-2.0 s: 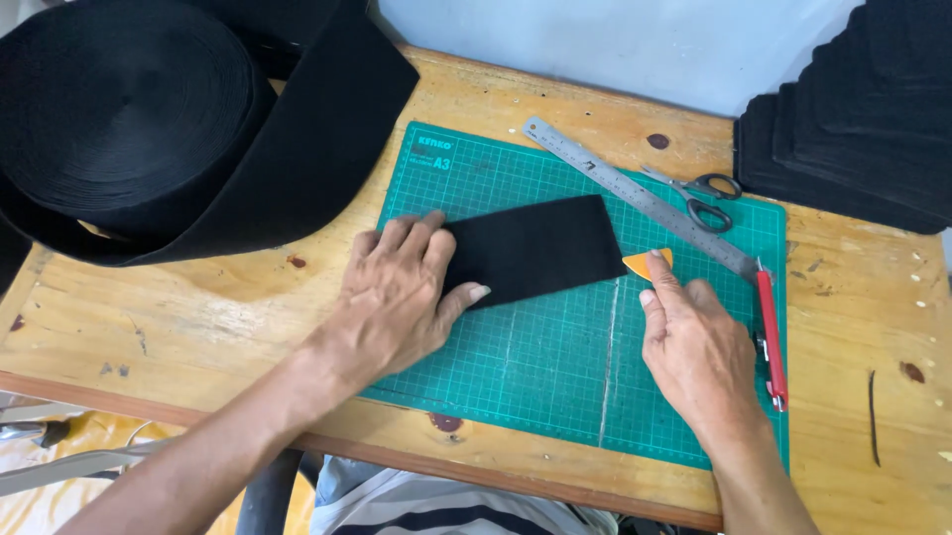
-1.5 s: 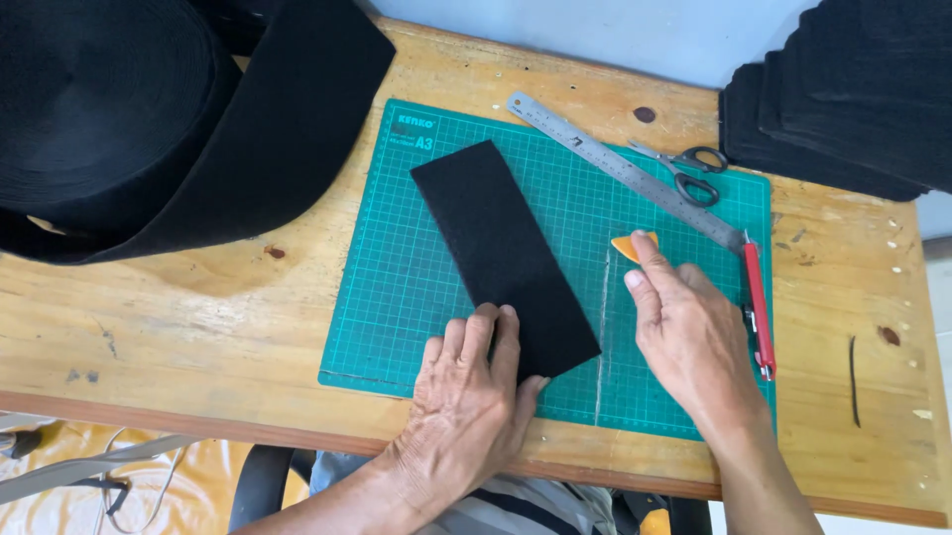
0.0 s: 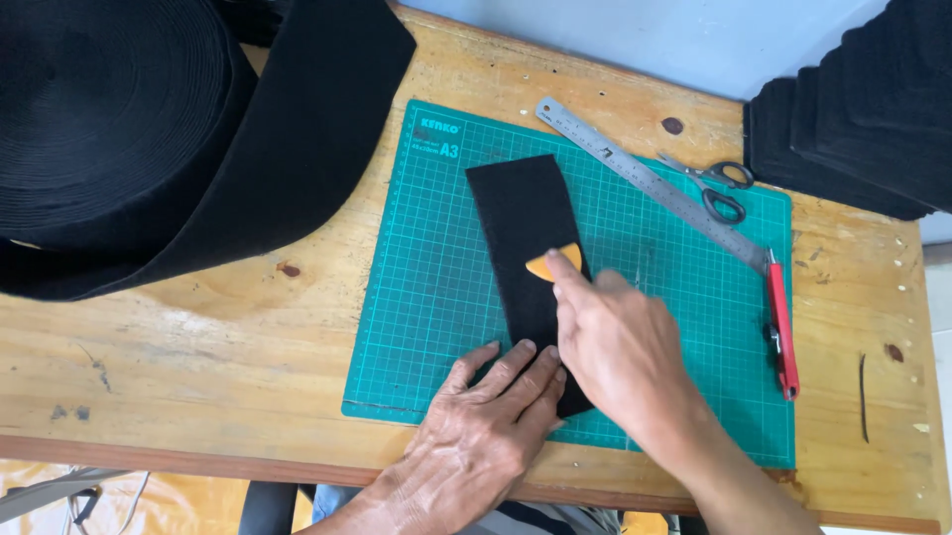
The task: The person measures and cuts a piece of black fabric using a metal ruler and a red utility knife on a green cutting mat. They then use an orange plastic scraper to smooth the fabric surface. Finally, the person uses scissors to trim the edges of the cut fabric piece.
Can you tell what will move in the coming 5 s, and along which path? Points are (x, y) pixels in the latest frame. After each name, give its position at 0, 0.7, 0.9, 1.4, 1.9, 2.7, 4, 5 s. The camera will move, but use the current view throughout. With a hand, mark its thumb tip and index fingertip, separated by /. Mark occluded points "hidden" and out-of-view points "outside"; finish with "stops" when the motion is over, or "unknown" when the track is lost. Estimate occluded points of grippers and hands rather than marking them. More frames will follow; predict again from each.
rectangular black fabric piece: (530, 282) (532, 266) (505, 281) (535, 273) (520, 301) (533, 294) (548, 293) (552, 289)
orange plastic scraper: (552, 266) (539, 301) (509, 212) (516, 315) (468, 147) (537, 209) (582, 275) (612, 322)
left hand: (558, 409)/(564, 372) (556, 427)/(559, 376) (559, 426)/(560, 374) (545, 417)/(553, 384) (557, 427)/(561, 374) (581, 433)/(575, 378) (589, 452)/(600, 365) (587, 452)/(594, 366)
right hand: (562, 296)/(551, 252) (552, 335)/(538, 287) (526, 244)/(512, 207) (535, 356)/(518, 302) (479, 177)/(475, 147) (543, 238)/(534, 202) (592, 305)/(575, 259) (621, 353)/(605, 305)

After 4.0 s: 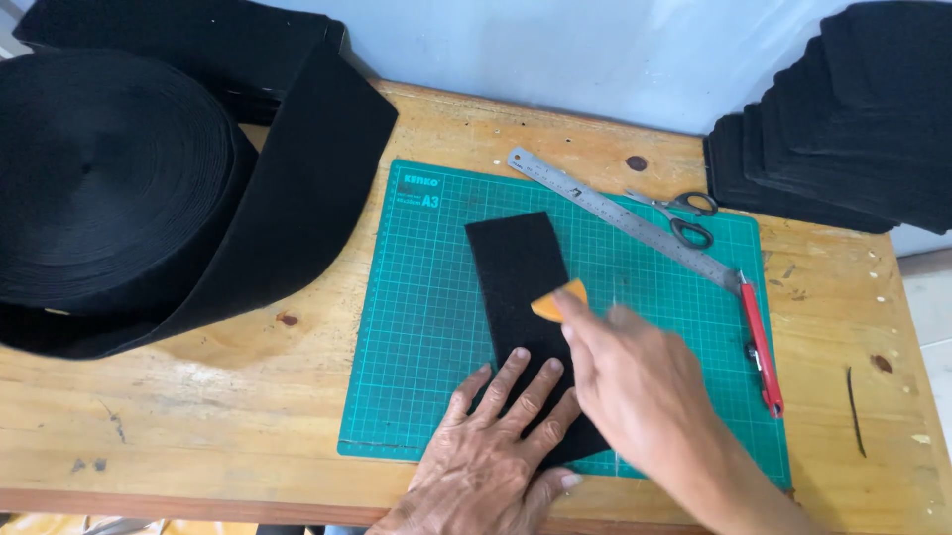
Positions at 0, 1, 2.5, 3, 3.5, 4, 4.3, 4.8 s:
rectangular black fabric piece: (528, 324) (532, 319) (514, 331) (547, 326) (585, 369) (570, 373) (552, 310) (559, 276)
orange plastic scraper: (558, 305) (593, 347) (459, 197) (641, 217) (717, 265) (841, 236) (811, 260) (818, 284)
left hand: (578, 476)/(583, 390) (576, 476)/(577, 391) (571, 491)/(563, 393) (590, 457)/(563, 373) (680, 272)/(663, 285) (570, 367)/(556, 311) (539, 289)/(514, 275) (533, 256)/(542, 235)
right hand: (572, 332)/(553, 290) (606, 377)/(587, 332) (476, 213)/(473, 195) (647, 236)/(658, 254) (702, 278)/(696, 309) (841, 256)/(833, 234) (789, 270)/(811, 252) (706, 224)/(697, 210)

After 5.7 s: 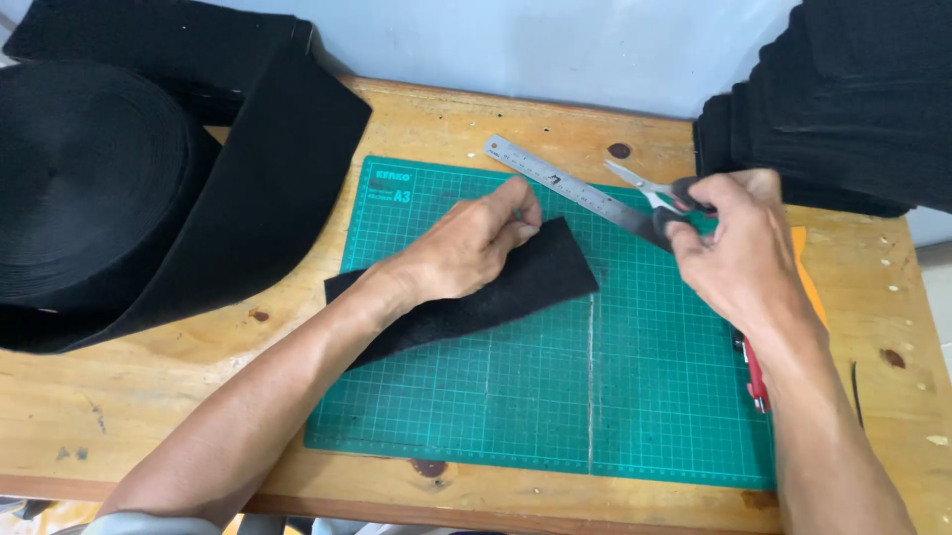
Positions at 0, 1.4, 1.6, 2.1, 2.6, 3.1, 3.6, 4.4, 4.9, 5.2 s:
rectangular black fabric piece: (473, 305) (499, 238) (502, 226) (486, 171) (468, 133) (470, 153) (473, 156) (479, 176) (499, 215) (501, 218)
black-handled scissors: (660, 201) (649, 209) (647, 200) (647, 223) (588, 254) (582, 251) (590, 251) (587, 247) (678, 210) (654, 213)
left hand: (526, 226)/(524, 229) (550, 293)/(561, 294) (565, 336)/(575, 301) (552, 203)/(556, 227) (567, 159)/(561, 174) (595, 174)/(558, 186) (592, 182)/(565, 195) (570, 208)/(565, 200) (606, 251)/(565, 216) (586, 256)/(555, 225)
right hand: (675, 225)/(685, 195) (615, 244)/(654, 205) (611, 240)/(653, 206) (620, 255)/(611, 252) (584, 298)/(566, 308) (575, 293)/(563, 307) (579, 291)/(570, 305) (573, 284)/(566, 312) (625, 233)/(621, 226) (604, 249)/(620, 228)

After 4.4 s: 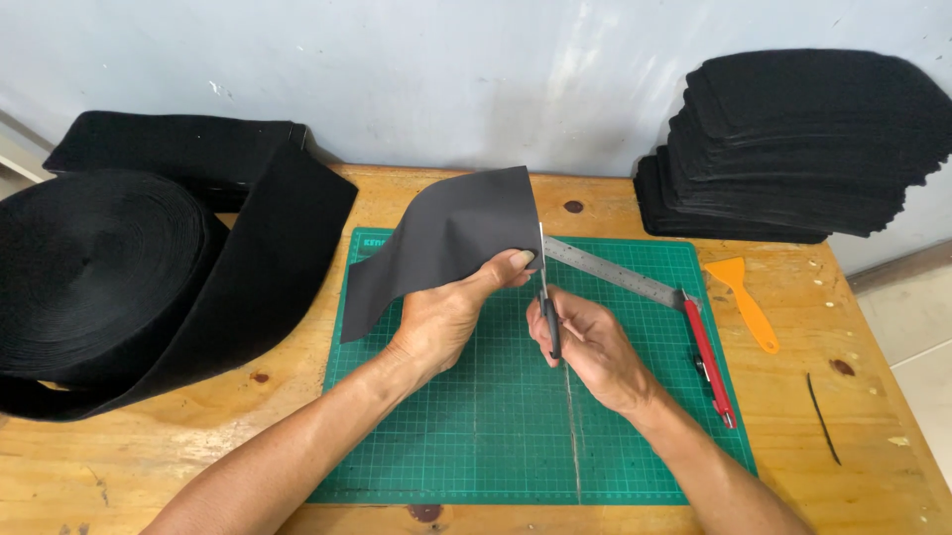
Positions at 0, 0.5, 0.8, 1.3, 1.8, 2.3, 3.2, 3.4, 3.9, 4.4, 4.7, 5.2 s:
rectangular black fabric piece: (443, 238) (464, 269) (467, 272) (456, 262) (432, 326) (425, 309) (423, 305) (423, 308) (423, 312) (427, 320) (430, 324) (432, 329)
black-handled scissors: (544, 290) (618, 254) (601, 258) (623, 250) (554, 285) (566, 280) (534, 307) stops
left hand: (524, 258)/(521, 253) (560, 292)/(527, 267) (546, 298)/(519, 275) (478, 229)/(484, 179) (479, 317)/(476, 291) (486, 270)/(474, 259) (486, 266)/(472, 258) (489, 267)/(477, 258) (495, 272)/(484, 263) (500, 283)/(490, 274) (502, 279)/(496, 277) (503, 287)/(497, 285)
right hand: (536, 323)/(534, 348) (577, 276)/(575, 271) (563, 292)/(575, 273) (589, 290)/(604, 266) (532, 327)/(554, 295) (560, 312)/(559, 317) (534, 337)/(541, 354) (534, 341)/(539, 353) (535, 340)/(537, 350) (534, 340)/(539, 352) (530, 335)/(541, 359) (527, 338)/(544, 362)

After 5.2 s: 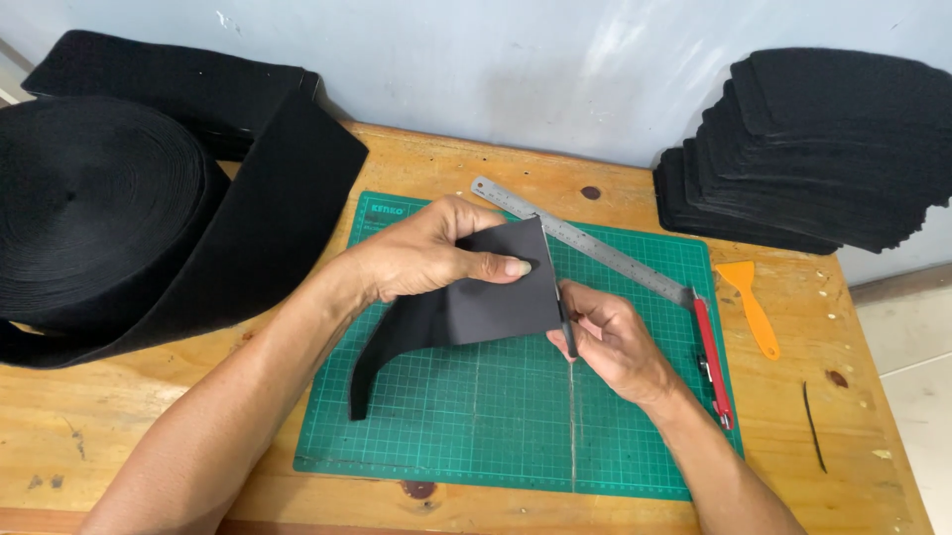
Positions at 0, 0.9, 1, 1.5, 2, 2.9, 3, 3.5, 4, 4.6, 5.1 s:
rectangular black fabric piece: (448, 308) (450, 312) (450, 313) (460, 302) (501, 294) (544, 228) (547, 226) (460, 118) (453, 115) (458, 116) (461, 121)
black-handled scissors: (558, 296) (557, 293) (555, 292) (613, 256) (644, 247) (584, 258) (590, 254) (578, 285) (563, 293) stops
left hand: (527, 271)/(519, 268) (528, 283)/(519, 279) (526, 284)/(517, 280) (513, 228)/(518, 252) (520, 199)/(539, 210) (555, 295)/(556, 257) (558, 308)/(559, 258) (505, 194)/(486, 152) (498, 186)/(479, 146) (507, 193)/(487, 154) (510, 203)/(491, 162)
right hand: (546, 326)/(558, 352) (550, 321)/(559, 348) (548, 322)/(559, 350) (593, 289)/(569, 290) (599, 276)/(613, 255) (557, 289)/(586, 265) (564, 288)/(588, 269) (571, 318)/(565, 330) (560, 326)/(563, 343) stops

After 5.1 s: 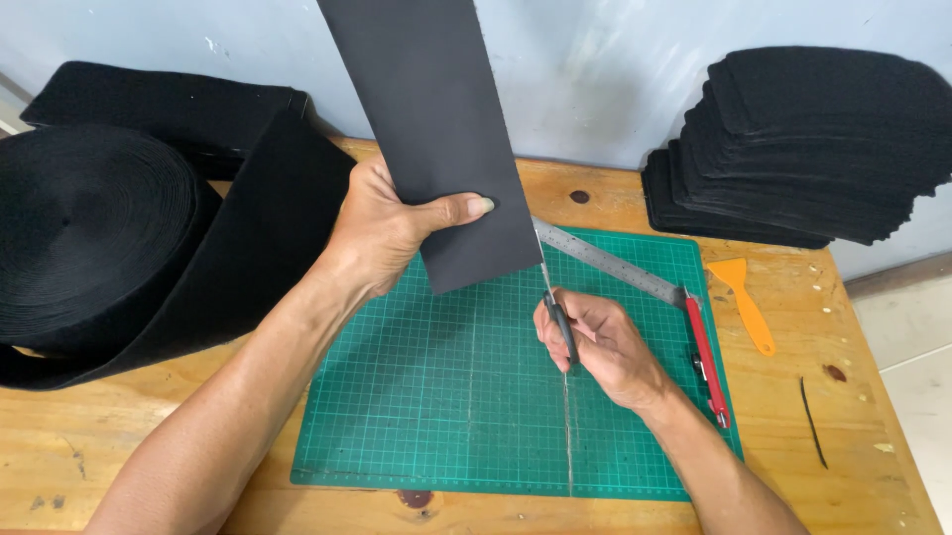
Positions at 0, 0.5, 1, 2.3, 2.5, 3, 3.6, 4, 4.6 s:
rectangular black fabric piece: (439, 131) (447, 137) (457, 143) (470, 150) (470, 151) (474, 158) (476, 162) (479, 168) (487, 173)
left hand: (491, 209)/(471, 169) (494, 214)/(476, 176) (496, 223)/(481, 185) (508, 236)/(496, 200) (509, 234)/(498, 200) (515, 238)/(504, 202) (517, 239)/(505, 205) (518, 238)/(508, 207) (523, 247)/(513, 218)

